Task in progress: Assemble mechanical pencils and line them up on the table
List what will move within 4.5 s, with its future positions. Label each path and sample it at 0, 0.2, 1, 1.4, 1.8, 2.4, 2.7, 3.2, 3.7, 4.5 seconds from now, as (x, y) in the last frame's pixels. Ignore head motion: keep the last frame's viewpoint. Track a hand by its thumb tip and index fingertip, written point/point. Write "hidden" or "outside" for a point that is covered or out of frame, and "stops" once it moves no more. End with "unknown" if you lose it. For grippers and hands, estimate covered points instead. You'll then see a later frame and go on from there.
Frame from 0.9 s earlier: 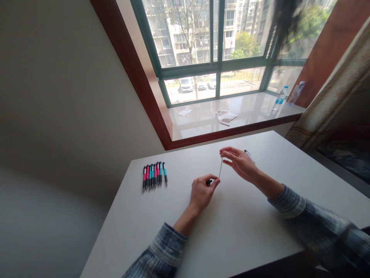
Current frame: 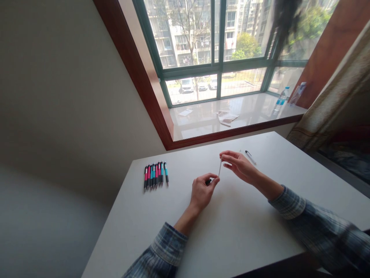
thin pen refill: (220, 168) (219, 169) (219, 165) (218, 165) (218, 165) (217, 164) (218, 163) (217, 163) (214, 161) (212, 161)
white pen barrel with black clip: (250, 157) (250, 157) (250, 157) (250, 157) (250, 157) (250, 157) (250, 156) (251, 155) (235, 158) (221, 172)
black pen grip section: (208, 182) (208, 182) (208, 181) (207, 180) (207, 180) (206, 180) (207, 180) (206, 180) (205, 179) (201, 177)
left hand: (219, 179)/(219, 181) (219, 178)/(219, 180) (220, 177)/(219, 181) (219, 177)/(218, 181) (219, 178)/(218, 181) (219, 177)/(217, 180) (219, 177)/(218, 180) (219, 176)/(217, 179) (216, 174)/(215, 177) (214, 172)/(212, 175)
right hand: (223, 157)/(221, 156) (221, 159)/(220, 159) (220, 160)/(218, 161) (225, 153)/(221, 153) (241, 149)/(242, 147) (242, 146)/(243, 146) (241, 146)/(242, 147) (249, 156)/(250, 156) (235, 160)/(234, 160) (221, 174)/(221, 175)

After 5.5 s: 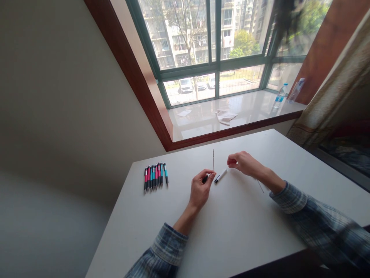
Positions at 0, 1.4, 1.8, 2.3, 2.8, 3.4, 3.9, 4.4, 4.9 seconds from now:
thin pen refill: (213, 161) (214, 161) (207, 158) stops
white pen barrel with black clip: (220, 177) (218, 179) (218, 176) (211, 179) (209, 180) (210, 181) (210, 180) (210, 181) (209, 186)
right hand: (230, 165)/(229, 167) (225, 174)/(223, 173) (220, 169)/(218, 166) (217, 175)/(216, 171) (223, 170)/(220, 167) (223, 169)/(222, 170) (216, 176)/(213, 175) (213, 182)/(209, 175) (212, 182)/(208, 177)

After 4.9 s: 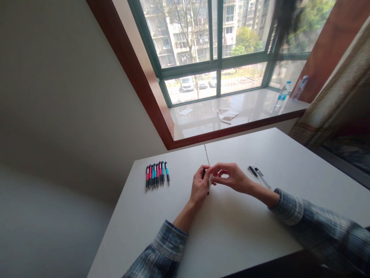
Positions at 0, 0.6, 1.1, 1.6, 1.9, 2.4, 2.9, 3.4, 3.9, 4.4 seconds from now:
thin pen refill: (207, 156) (207, 155) (215, 157) (218, 158) (213, 166) (211, 167) (215, 163) (210, 159) (207, 162) (207, 164)
white pen barrel with black clip: (209, 184) (209, 182) (214, 185) (211, 185) (210, 184) (209, 184) (212, 180) (220, 164) stops
black pen grip section: (203, 173) (204, 172) (209, 175) hidden hidden hidden (196, 167) (198, 162) stops
left hand: (212, 169)/(213, 172) (212, 167)/(213, 171) (218, 172)/(217, 175) (214, 169)/(215, 174) (213, 169)/(214, 174) (211, 167)/(213, 173) (199, 166)/(200, 165) (201, 164)/(198, 162) (195, 162)/(195, 160) (198, 163)/(198, 161)
right hand: (212, 181)/(209, 175) (212, 181)/(212, 177) (216, 167)/(215, 168) (215, 171)/(213, 173) (213, 178)/(212, 179) (210, 181)/(211, 181) (213, 174)/(211, 173) (217, 165)/(213, 163) stops

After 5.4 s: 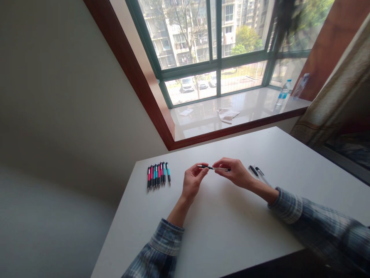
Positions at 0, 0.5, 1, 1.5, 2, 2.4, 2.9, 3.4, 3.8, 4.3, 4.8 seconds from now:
white pen barrel with black clip: (222, 169) (220, 169) (218, 170) (215, 168) (214, 169) (212, 167) stops
black pen grip section: (206, 167) (206, 167) (204, 166) (201, 165) (200, 165) (198, 165) (198, 164) stops
left hand: (210, 169)/(209, 166) (210, 170)/(210, 166) (209, 169)/(208, 166) (205, 166)/(204, 165) (203, 166)/(203, 164) (200, 165)/(200, 164) (199, 164)/(200, 163) (198, 164)/(199, 163) stops
right hand: (216, 171)/(214, 168) (215, 170)/(212, 166) (216, 170)/(215, 167) (216, 168)/(215, 172) (216, 171)/(215, 172) (216, 169)/(216, 173) (215, 174)/(216, 177) (215, 170)/(218, 183) (216, 168)/(219, 177) stops

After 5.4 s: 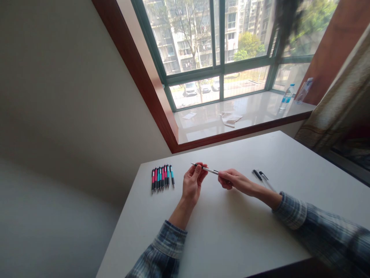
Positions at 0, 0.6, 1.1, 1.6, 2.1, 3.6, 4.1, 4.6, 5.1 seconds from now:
white pen barrel with black clip: (213, 171) (213, 178) (216, 167) (222, 173) (209, 160) (174, 171) stops
black pen grip section: (199, 166) (202, 168) (204, 168) (217, 180) (212, 176) (176, 179) stops
left hand: (201, 166)/(201, 164) (203, 168)/(206, 167) (208, 169)/(202, 163) (222, 183)/(220, 178) (216, 175)/(212, 169) (207, 179)/(204, 194) (215, 177)/(210, 191) (217, 177)/(213, 190) (219, 178)/(214, 191)
right hand: (219, 172)/(221, 185) (221, 191)/(212, 187) (223, 169)/(215, 167) (224, 163)/(222, 167) (217, 177)/(222, 173) (188, 181)/(190, 183) (265, 170)/(266, 172) (267, 175)/(267, 176) (251, 169)/(252, 168)

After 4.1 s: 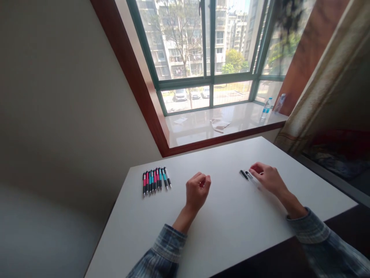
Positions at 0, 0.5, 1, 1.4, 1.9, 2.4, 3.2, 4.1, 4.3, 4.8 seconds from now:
black pen grip section: (244, 175) (244, 175) (244, 175) (244, 175) (244, 175) (243, 172) (206, 172) (203, 173) stops
left hand: (208, 176)/(203, 189) (210, 176)/(206, 189) (212, 177)/(207, 190) (212, 177)/(209, 189) (212, 177)/(209, 190) (214, 179)/(210, 192) (208, 173)/(206, 174) stops
right hand: (250, 170)/(251, 171) (252, 173)/(252, 175) (239, 169)/(240, 168) (239, 170)/(239, 170) (247, 166)/(248, 166) (244, 174)/(246, 174) (207, 175)/(208, 176) (211, 170)/(211, 168) stops

